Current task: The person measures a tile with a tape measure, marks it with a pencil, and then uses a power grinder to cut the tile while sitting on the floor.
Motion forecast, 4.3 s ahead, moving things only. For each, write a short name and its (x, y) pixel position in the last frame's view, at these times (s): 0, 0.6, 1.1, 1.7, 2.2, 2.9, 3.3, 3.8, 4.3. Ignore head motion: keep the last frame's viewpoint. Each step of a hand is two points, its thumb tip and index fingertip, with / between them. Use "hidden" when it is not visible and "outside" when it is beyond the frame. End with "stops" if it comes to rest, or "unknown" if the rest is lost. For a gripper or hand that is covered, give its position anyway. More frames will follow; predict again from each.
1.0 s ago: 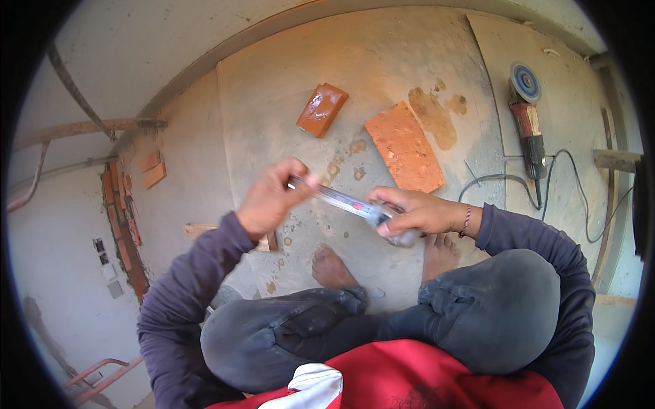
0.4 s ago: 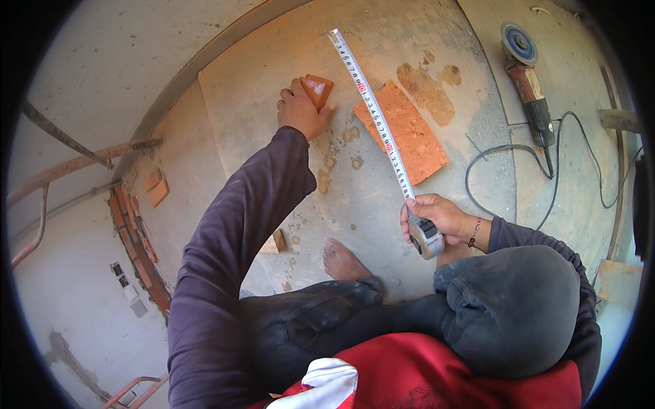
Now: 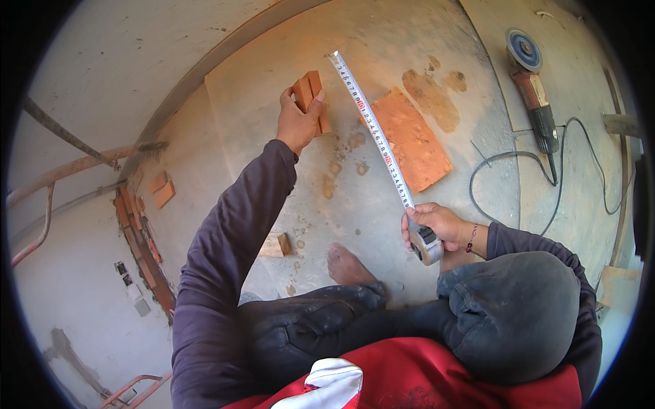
silver tape measure: (425, 242) (419, 240) (418, 241) (426, 239) (431, 239) (435, 232) (435, 232) (436, 223) (434, 218)
small ridged terracotta tile piece: (312, 101) (312, 93) (309, 93) (310, 101) (304, 102) (318, 90) (315, 85) (315, 81) (315, 79)
left hand: (323, 95)/(293, 89) (308, 80)/(293, 77) (303, 82)/(289, 78) (308, 88)/(313, 84) (248, 90)/(302, 74) (253, 81)/(306, 64) (253, 73)/(304, 61) (260, 65)/(308, 57) (253, 72)/(304, 59)
right hand: (408, 209)/(406, 226) (402, 208)/(400, 225) (401, 208)/(399, 224) (408, 206)/(407, 223) (413, 208)/(412, 225) (420, 201)/(418, 212) (423, 198)/(423, 208) (427, 185)/(428, 194) (429, 182)/(433, 188)

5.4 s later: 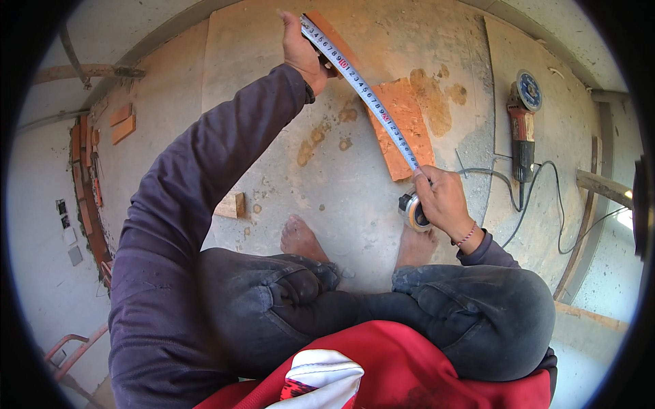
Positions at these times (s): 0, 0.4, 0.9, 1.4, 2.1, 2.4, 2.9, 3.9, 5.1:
silver tape measure: (414, 212) (415, 210) (423, 205) (433, 202) (446, 197) (446, 207) (442, 202) (447, 36) (113, 138)
small ridged terracotta tile piece: (330, 45) (335, 44) (336, 44) (337, 45) (331, 63) (286, 96) (268, 182) (223, 332) (90, 272)
left hand: (279, 11)/(333, 22) (289, 10)/(342, 18) (291, 5)/(345, 25) (293, 4)/(347, 23) (326, 35)/(332, 41) (281, 70)/(300, 61) (278, 167)/(267, 143) (225, 335)/(216, 317) (86, 263)/(96, 274)

